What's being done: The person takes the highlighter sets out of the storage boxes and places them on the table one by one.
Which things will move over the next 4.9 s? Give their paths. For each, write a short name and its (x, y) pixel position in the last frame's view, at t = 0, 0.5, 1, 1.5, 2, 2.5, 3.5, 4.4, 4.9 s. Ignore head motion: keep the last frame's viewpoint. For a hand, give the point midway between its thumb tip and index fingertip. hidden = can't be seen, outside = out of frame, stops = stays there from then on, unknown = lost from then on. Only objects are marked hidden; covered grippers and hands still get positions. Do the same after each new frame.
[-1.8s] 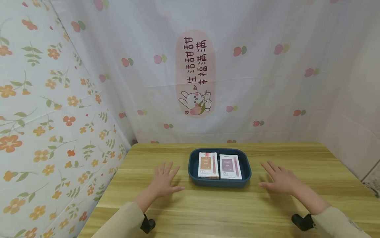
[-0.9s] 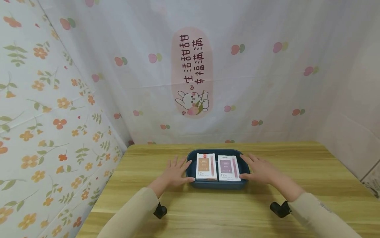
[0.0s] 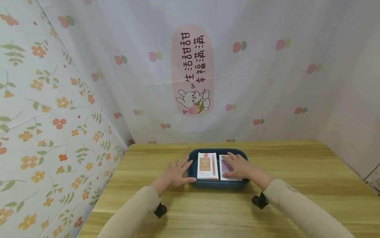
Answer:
white and purple highlighter box: (230, 167) (230, 167) (230, 167) (232, 168) (232, 168) (231, 167) (231, 167) (238, 161) (255, 162)
right hand: (224, 167) (224, 170) (222, 170) (223, 169) (223, 168) (224, 167) (224, 166) (230, 158) (247, 160)

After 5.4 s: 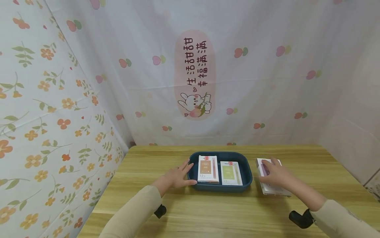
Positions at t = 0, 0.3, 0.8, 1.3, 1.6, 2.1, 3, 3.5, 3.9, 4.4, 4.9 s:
white and purple highlighter box: (273, 176) (276, 186) (273, 201) (271, 207) (270, 210) (266, 213) (261, 216) (255, 217) (250, 217) (248, 216) (246, 216)
right hand: (264, 171) (267, 181) (263, 196) (261, 202) (260, 206) (257, 211) (255, 216) (249, 218) (244, 219) (242, 219) (240, 217)

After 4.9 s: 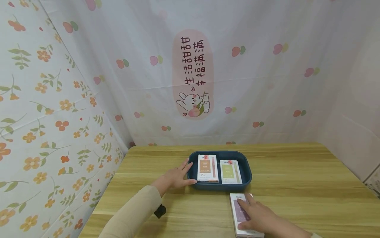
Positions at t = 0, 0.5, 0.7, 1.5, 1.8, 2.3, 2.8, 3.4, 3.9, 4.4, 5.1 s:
right hand: (239, 215) (236, 215) (235, 215) (238, 210) (243, 202) (237, 184) (232, 171) (225, 168) (224, 171) stops

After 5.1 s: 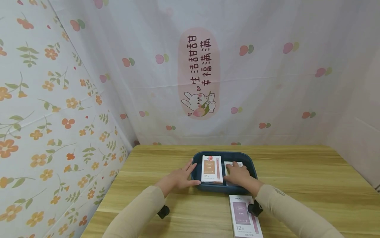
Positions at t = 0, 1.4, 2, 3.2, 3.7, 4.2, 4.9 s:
white and yellow-green highlighter box: (235, 174) (233, 174) (236, 172) (241, 166) (249, 169) (263, 176) (280, 194)
right hand: (228, 173) (227, 174) (229, 171) (233, 163) (242, 167) (256, 173) (271, 189)

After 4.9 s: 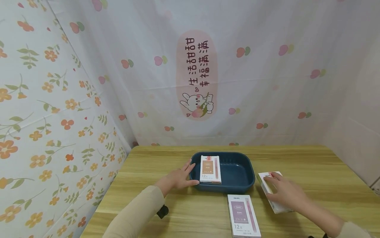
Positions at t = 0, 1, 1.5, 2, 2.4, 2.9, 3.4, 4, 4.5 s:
white and yellow-green highlighter box: (277, 192) (277, 214) (278, 215) (272, 215) (270, 215) stops
right hand: (268, 187) (269, 210) (266, 212) (266, 215) (265, 216) (264, 217) (264, 215) (265, 199) (255, 180)

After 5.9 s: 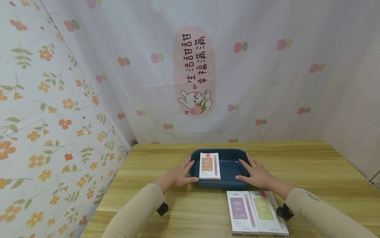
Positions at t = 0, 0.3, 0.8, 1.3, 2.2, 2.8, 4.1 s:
left hand: (198, 170) (198, 170) (198, 170) (199, 170) (200, 166) (218, 161) (223, 165)

